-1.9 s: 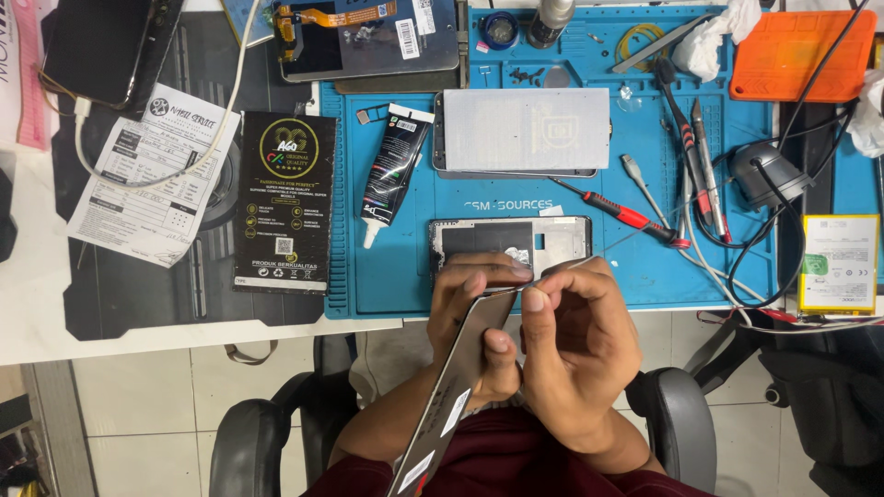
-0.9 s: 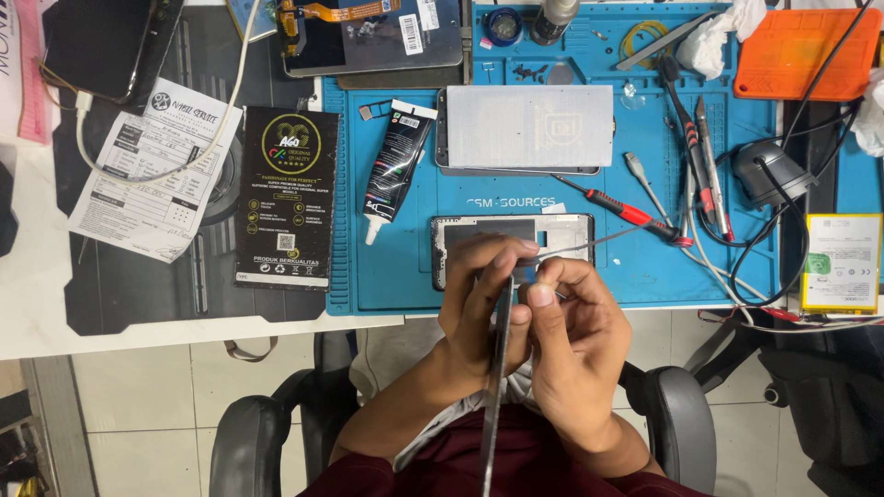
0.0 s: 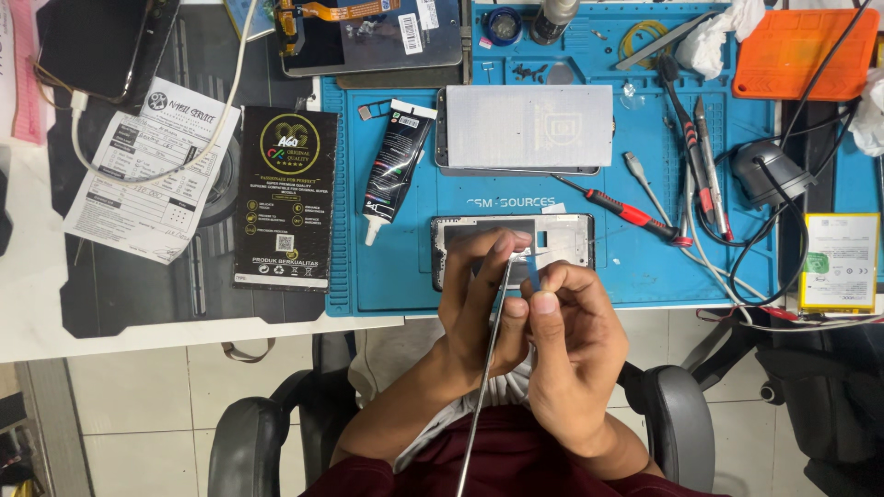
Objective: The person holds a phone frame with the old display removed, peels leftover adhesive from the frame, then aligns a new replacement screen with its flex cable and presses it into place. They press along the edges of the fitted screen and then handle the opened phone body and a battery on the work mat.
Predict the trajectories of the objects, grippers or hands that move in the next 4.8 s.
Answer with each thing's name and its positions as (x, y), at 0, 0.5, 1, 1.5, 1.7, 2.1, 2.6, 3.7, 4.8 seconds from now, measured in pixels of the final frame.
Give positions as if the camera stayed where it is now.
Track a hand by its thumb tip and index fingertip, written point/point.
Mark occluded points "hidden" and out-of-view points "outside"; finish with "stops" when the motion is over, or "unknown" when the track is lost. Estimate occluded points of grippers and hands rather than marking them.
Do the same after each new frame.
replacement phone screen with orange flex cable: (485, 376) (485, 373) (380, 316) (369, 255) (395, 226) (451, 210) (467, 204) (508, 214) (523, 222)
clear film strip with blue tab: (535, 271) (553, 287) hidden hidden hidden hidden hidden hidden hidden
small red sticker tab: hidden hidden (358, 415) (292, 300) (292, 235) (365, 144) (397, 125) (462, 141) (486, 142)
left hand: (519, 294)/(507, 234) (512, 285)/(499, 226) (439, 237)/(442, 197) (461, 237)/(470, 191) (484, 261)/(507, 219) (504, 297)/(533, 263) (518, 276)/(529, 248) (486, 224)/(502, 220) (506, 235)/(523, 245)
right hand: (542, 297)/(539, 289) (558, 309)/(557, 297) (712, 54)/(717, 69) outside (600, 184)/(598, 126) (561, 326)/(554, 289) (547, 341)/(544, 311) (530, 313)/(558, 262) (559, 325)/(562, 293)

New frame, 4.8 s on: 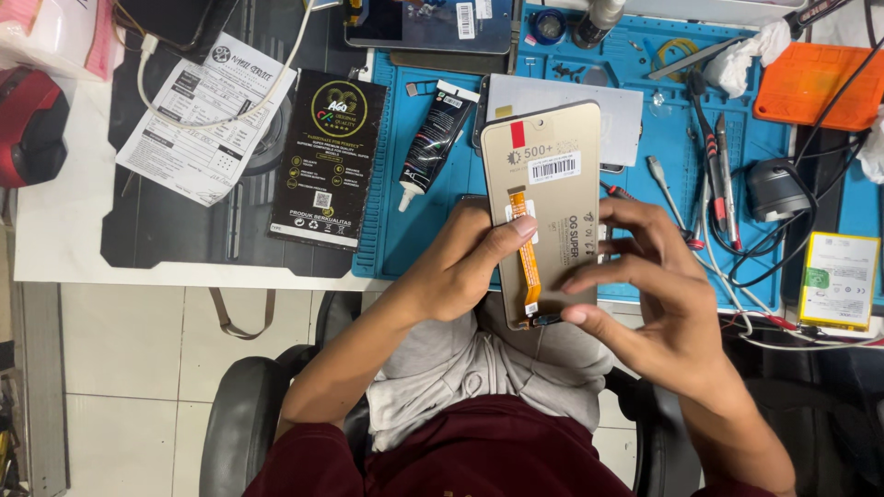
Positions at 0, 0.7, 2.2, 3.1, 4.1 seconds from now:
replacement phone screen with orange flex cable: (543, 214) (545, 220) (545, 222) (555, 235) (595, 204)
small red sticker tab: (518, 134) (527, 132) (527, 136) (534, 142) (609, 105)
left hand: (526, 224)/(539, 238) (529, 217)/(533, 242) (535, 221)/(545, 237) (540, 291)/(545, 229) (532, 313)/(517, 289)
right hand: (567, 316)/(574, 285) (548, 324)/(557, 295) (536, 288)/(590, 245) (541, 190)/(608, 142) (596, 155)/(679, 121)

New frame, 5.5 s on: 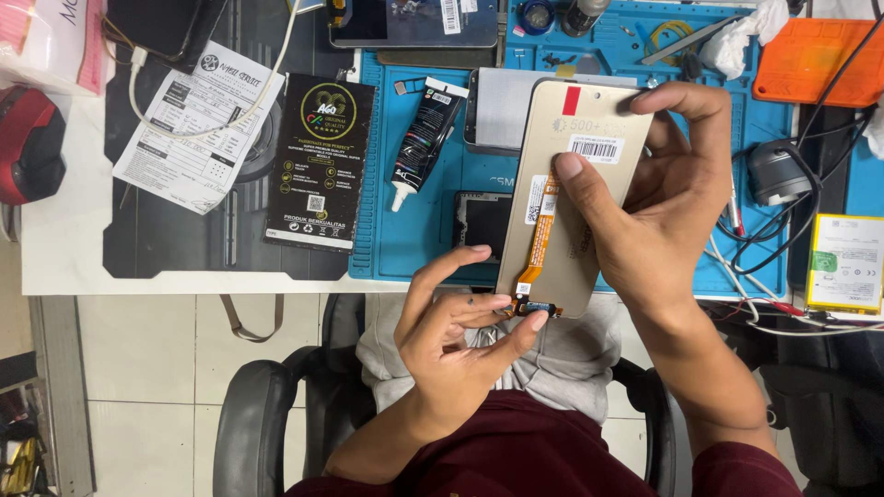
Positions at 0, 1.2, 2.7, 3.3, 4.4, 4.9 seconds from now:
right hand: (565, 153)/(642, 108) (563, 155)/(639, 107) (552, 153)/(632, 107) (553, 153)/(632, 104) (551, 152)/(625, 104) (550, 152)/(626, 100)

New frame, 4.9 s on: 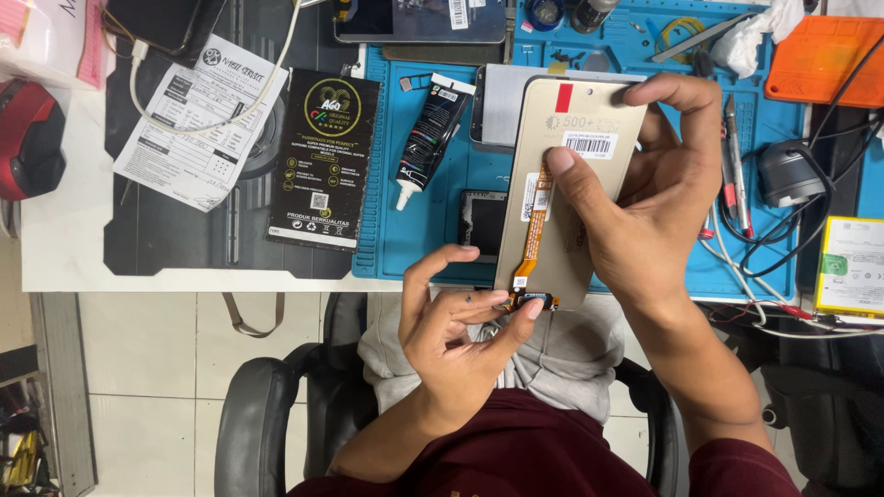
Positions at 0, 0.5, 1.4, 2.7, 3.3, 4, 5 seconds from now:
replacement phone screen with orange flex cable: (568, 193) (567, 193) (567, 194) (563, 189) (555, 175) (561, 169) (588, 146)
small red sticker tab: (564, 98) (563, 99) (562, 99) (559, 95) (551, 84) (558, 74) (590, 45)
left hand: (531, 302)/(500, 288) (532, 302)/(498, 287) (530, 302)/(497, 289) (521, 301)/(462, 247) (535, 288)/(514, 256) (536, 278)/(535, 266) (542, 248)/(552, 246)
right hand: (557, 151)/(635, 98) (554, 153)/(633, 100) (554, 151)/(633, 107) (549, 147)/(628, 102) (541, 134)/(624, 90) (550, 126)/(633, 51) (657, 163)/(631, 108)

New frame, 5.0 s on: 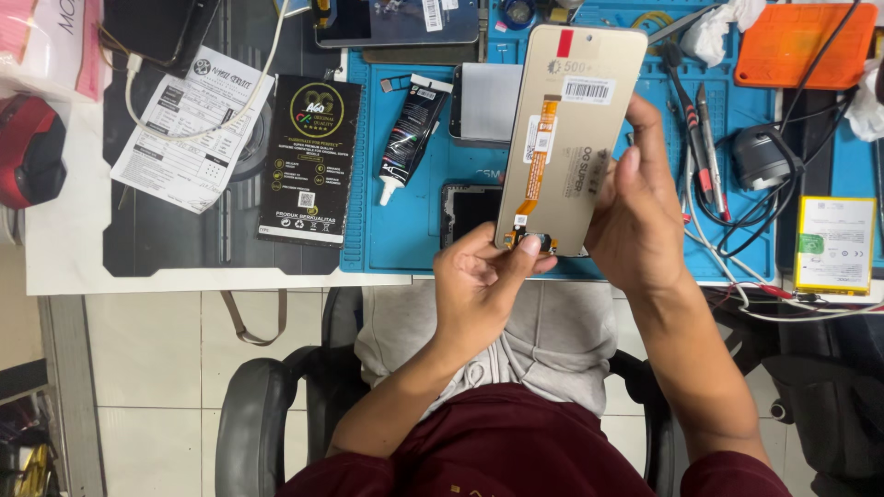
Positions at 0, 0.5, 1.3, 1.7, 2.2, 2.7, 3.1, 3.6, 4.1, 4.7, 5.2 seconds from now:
replacement phone screen with orange flex cable: (569, 141) (578, 125) (672, 86) (648, 127) (557, 220) (538, 230) (536, 235) (546, 208) (697, 157) (624, 166) (598, 196)
phone frame without display: (474, 213) (474, 213) (474, 213) (474, 213) (474, 213) (474, 213) (474, 213) (474, 213) (474, 213) (474, 213) (511, 213)
small red sticker tab: (565, 43) (577, 18) (624, 20) (643, 21) (520, 142) (516, 139) (511, 139) (533, 152) (307, 104) (270, 86) (270, 86)
left hand: (530, 242)/(540, 240) (538, 225)/(550, 225) (452, 279)/(441, 179) (467, 281)/(438, 170) (519, 184)/(509, 143) (515, 178)/(498, 145) (519, 176)/(499, 145) (527, 184)/(514, 176) (307, 118)/(298, 109) (453, 289)/(424, 141) (460, 267)/(395, 107)
right hand: (634, 153)/(609, 102) (663, 142)/(616, 66) (793, 89)/(692, 19) (736, 116)/(620, 96) (635, 222)/(527, 198) (599, 262)/(520, 190) (590, 279)/(518, 200) (595, 237)/(546, 168) (779, 179)/(668, 122) (631, 215)/(661, 113) (591, 248)/(606, 153)

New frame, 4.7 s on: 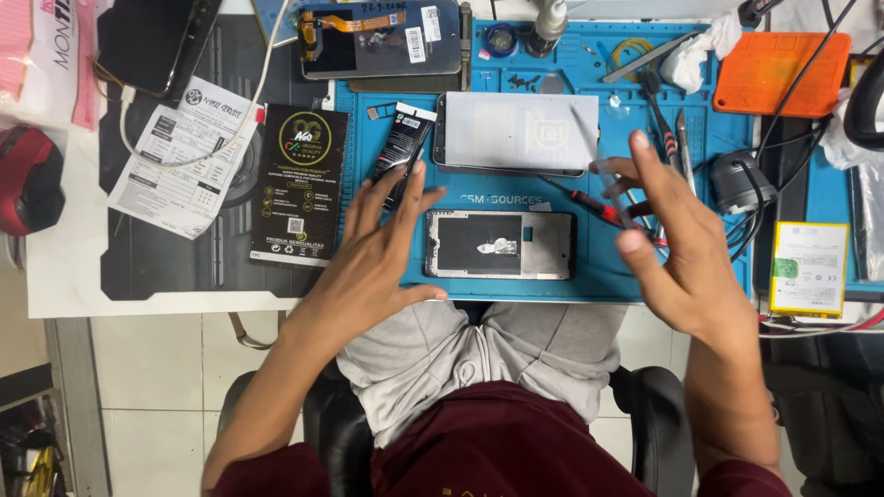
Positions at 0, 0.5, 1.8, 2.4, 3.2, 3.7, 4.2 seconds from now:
replacement phone screen with orange flex cable: (608, 186) (584, 214) (522, 230) (531, 256) (566, 309) (571, 308) (586, 318)
phone frame without display: (500, 244) (497, 233) (466, 226) (500, 270) (531, 330) (524, 313) (534, 319)
left hand: (445, 301)/(413, 161) (451, 282)/(384, 130) (485, 278)/(461, 160) (454, 190)/(513, 139) (580, 191)/(619, 230) (561, 380)/(542, 233) (573, 371)/(543, 238)
right hand: (615, 234)/(644, 136) (578, 263)/(591, 173) (505, 284)/(564, 183) (594, 270)/(617, 154) (613, 349)/(534, 307) (593, 351)/(586, 236) (614, 369)/(601, 243)

